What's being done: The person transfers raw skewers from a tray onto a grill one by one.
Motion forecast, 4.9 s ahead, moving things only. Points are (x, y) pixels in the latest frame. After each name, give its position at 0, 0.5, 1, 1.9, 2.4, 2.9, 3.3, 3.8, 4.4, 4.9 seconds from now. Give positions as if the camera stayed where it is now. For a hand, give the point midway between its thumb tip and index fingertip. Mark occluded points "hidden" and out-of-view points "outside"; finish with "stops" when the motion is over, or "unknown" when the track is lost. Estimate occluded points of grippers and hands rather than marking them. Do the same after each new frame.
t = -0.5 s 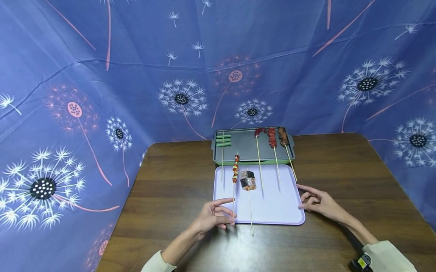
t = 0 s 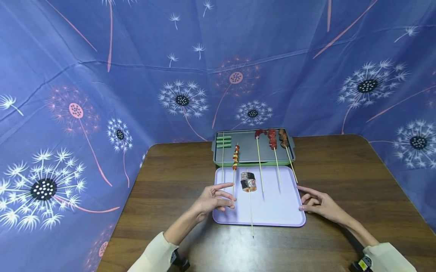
colorful mixed vegetable skewer: (236, 161) (236, 150) (236, 146) stops
left hand: (238, 196) (238, 179) (238, 170) (239, 169) (238, 170) (238, 175) (237, 196) (248, 222) (257, 227) (258, 225)

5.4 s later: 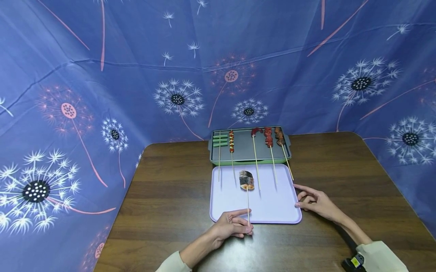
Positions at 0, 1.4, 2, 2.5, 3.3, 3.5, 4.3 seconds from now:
silver-skinned fish skewer: (247, 184) (245, 164) (246, 150) (247, 141) (245, 140) stops
left hand: (256, 223) (253, 205) (253, 184) (254, 169) (253, 163) (252, 163) (250, 168)

